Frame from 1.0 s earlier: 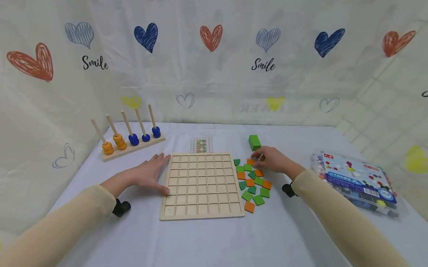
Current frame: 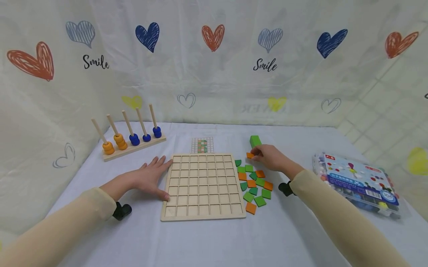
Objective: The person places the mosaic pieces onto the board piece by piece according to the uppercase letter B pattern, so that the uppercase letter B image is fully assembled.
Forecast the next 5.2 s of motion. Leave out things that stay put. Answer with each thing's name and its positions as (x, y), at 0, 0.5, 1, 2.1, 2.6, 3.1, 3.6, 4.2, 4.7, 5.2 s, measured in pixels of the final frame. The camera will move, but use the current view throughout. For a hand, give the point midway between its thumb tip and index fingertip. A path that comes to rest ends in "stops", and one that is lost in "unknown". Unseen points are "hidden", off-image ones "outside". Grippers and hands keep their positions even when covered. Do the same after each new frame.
orange square tile: (250, 155) (229, 151) (201, 159) (193, 165) stops
light green square tile: (249, 168) (249, 168) (249, 168) (249, 168) (249, 168) (249, 168) (249, 168) (249, 168) (249, 165) (232, 160)
right hand: (257, 157) (236, 153) (209, 161) (199, 167) (202, 161) (240, 155) (254, 164) (253, 168) (256, 166) (239, 162)

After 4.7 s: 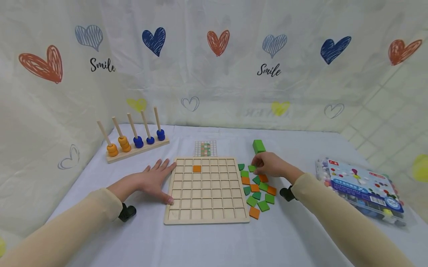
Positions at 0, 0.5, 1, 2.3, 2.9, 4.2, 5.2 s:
light green square tile: (252, 168) (236, 163) (209, 166) (206, 169) stops
dark green quarter-circle tile: (241, 167) (241, 167) (241, 167) (241, 167) (241, 167) (237, 157) (213, 167)
right hand: (259, 170) (242, 165) (215, 168) (217, 166) (247, 164) (238, 159) (219, 168)

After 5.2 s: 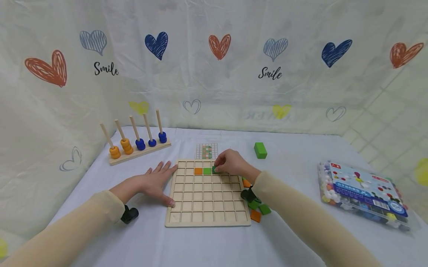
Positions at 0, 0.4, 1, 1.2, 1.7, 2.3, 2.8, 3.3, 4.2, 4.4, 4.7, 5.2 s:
orange square tile: (265, 181) (265, 181) (265, 181) (265, 181) (265, 181) (264, 178) (263, 176) (244, 168) (217, 178) stops
right hand: (220, 170) (221, 172) (223, 170) (230, 165) (259, 174) (269, 181) (269, 179) (250, 170) (223, 180) stops

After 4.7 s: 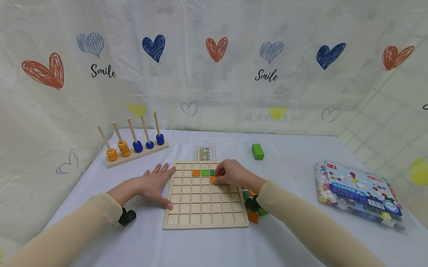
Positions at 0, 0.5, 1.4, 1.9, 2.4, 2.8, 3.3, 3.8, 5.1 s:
dark green quarter-circle tile: (255, 184) (255, 184) (255, 184) (255, 185) (252, 178) (234, 179) (217, 187) stops
right hand: (220, 181) (220, 181) (253, 178) (260, 185) (257, 180) (239, 177) (224, 185) (221, 187) (222, 189)

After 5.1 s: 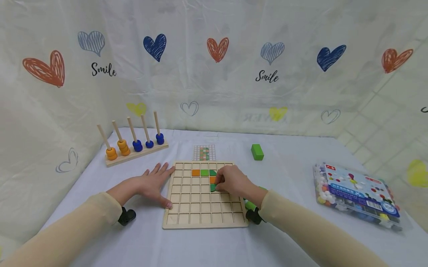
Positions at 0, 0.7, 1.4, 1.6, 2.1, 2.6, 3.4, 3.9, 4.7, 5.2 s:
light green square tile: (262, 191) (262, 191) (262, 191) (261, 190) (259, 183) (257, 182) (220, 180) (206, 187) stops
right hand: (222, 189) (225, 186) (258, 187) (265, 191) (265, 187) (264, 184) (227, 182) (213, 189) stops

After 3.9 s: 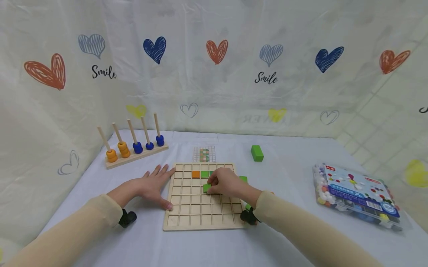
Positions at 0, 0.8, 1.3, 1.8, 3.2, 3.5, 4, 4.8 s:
light green square tile: (243, 179) (243, 179) (243, 179) hidden (243, 176) (243, 175) (242, 173) (211, 175)
right hand: (213, 190) (210, 193) (210, 192) (223, 182) (248, 177) (249, 176) (250, 174) (218, 176)

